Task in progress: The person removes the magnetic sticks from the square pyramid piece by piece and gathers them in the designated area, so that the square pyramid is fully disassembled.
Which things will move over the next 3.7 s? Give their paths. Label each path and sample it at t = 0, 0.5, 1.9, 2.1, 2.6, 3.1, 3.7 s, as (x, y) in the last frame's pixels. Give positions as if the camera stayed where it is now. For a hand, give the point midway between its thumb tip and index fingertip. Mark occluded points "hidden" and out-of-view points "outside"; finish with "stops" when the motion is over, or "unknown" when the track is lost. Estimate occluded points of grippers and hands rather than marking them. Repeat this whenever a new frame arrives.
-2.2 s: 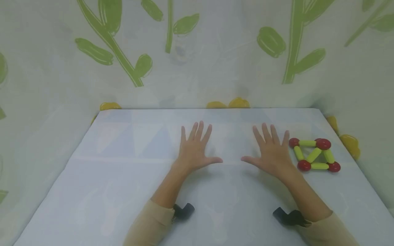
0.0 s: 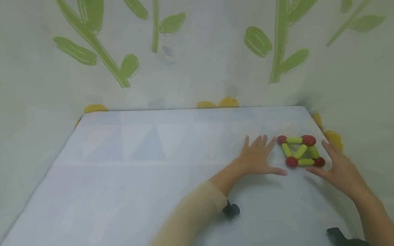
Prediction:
square frame of magnetic sticks and balls: (300, 152) (300, 152) (287, 158) (284, 160) (275, 161) (266, 162) (254, 163)
red magnetic ball: (310, 141) (310, 141) (296, 144) (293, 145) (285, 147) (276, 149) (264, 149)
yellow-green magnetic stick: (300, 152) (300, 152) (286, 154) (283, 155) (276, 158) (267, 159) (255, 159)
yellow-green magnetic stick: (314, 152) (314, 152) (301, 156) (298, 158) (290, 159) (281, 161) (270, 161)
left hand: (282, 155) (296, 166) (278, 163) (275, 165) (268, 166) (261, 169) (250, 170)
right hand: (315, 155) (316, 162) (304, 167) (301, 168) (295, 169) (288, 170) (277, 169)

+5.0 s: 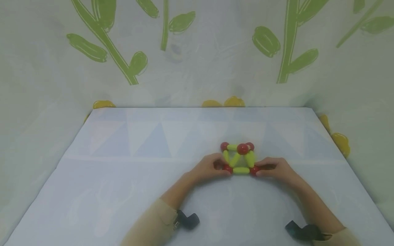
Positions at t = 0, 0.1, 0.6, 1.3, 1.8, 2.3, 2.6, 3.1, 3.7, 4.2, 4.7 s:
square frame of magnetic sticks and balls: (239, 159) (237, 160) (225, 161) (221, 162) (222, 165) (222, 165) (222, 165) (223, 166) (223, 163) stops
red magnetic ball: (243, 149) (240, 150) (226, 152) (223, 152) (222, 151) (223, 152) (222, 152) (225, 154) (225, 151) (222, 152) (220, 147)
yellow-green magnetic stick: (235, 160) (232, 161) (219, 163) (216, 162) (215, 166) (215, 166) (215, 166) (216, 166) hidden hidden hidden
yellow-green magnetic stick: (249, 161) (247, 161) (234, 163) (230, 163) (228, 162) (229, 163) (236, 164) (236, 168) (218, 169) (212, 167) (212, 166)
left hand: (229, 171) (226, 171) (213, 174) (211, 167) (225, 152) (226, 154) (225, 153) (226, 154) (224, 151) (221, 152) (219, 148)
right hand: (255, 170) (252, 171) (238, 172) (231, 167) (225, 163) (227, 165) (233, 167) (234, 155) (231, 164) (228, 167) (234, 165)

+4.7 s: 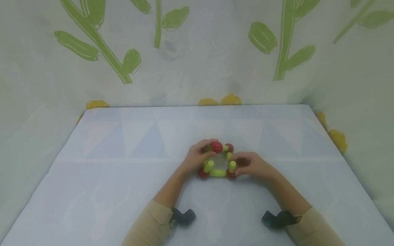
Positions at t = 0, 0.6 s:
right hand: (231, 165) (220, 148)

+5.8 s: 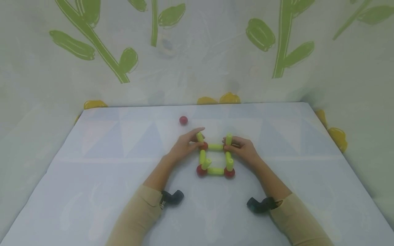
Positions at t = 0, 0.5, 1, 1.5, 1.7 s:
yellow-green magnetic stick: (200, 138) (191, 133) (184, 134) stops
left hand: (203, 137) (191, 131) (184, 133) stops

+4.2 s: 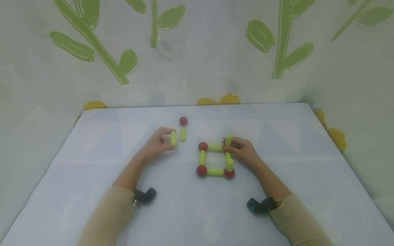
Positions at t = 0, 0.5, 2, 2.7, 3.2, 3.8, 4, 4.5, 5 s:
yellow-green magnetic stick: (230, 165) (230, 165) (230, 165) (225, 167) (215, 167) (208, 162) (207, 162) (208, 162) (206, 158)
yellow-green magnetic stick: (228, 140) (228, 140) (228, 140) (232, 144) (238, 152) (237, 161) stops
left hand: (174, 139) (169, 134) (193, 157) (199, 166) (198, 153) (203, 144) (203, 144) (210, 165) (208, 161)
right hand: (222, 145) (222, 145) (226, 148) (229, 151) (234, 161) (236, 151) (232, 141) (226, 143) (226, 143)

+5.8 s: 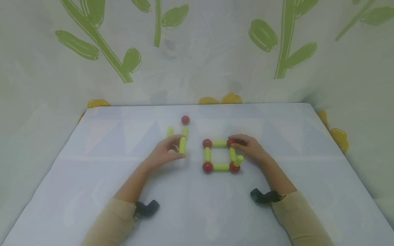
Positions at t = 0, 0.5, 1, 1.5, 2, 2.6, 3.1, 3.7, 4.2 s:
yellow-green magnetic stick: (182, 146) (159, 135) stops
yellow-green magnetic stick: (238, 161) (238, 161) (238, 161) (238, 161) (238, 161) (238, 161) (239, 160) (236, 152) (231, 153)
left hand: (183, 146) (158, 136) (156, 135) (155, 133) (173, 134) (216, 144) (242, 162) (239, 153) (233, 153)

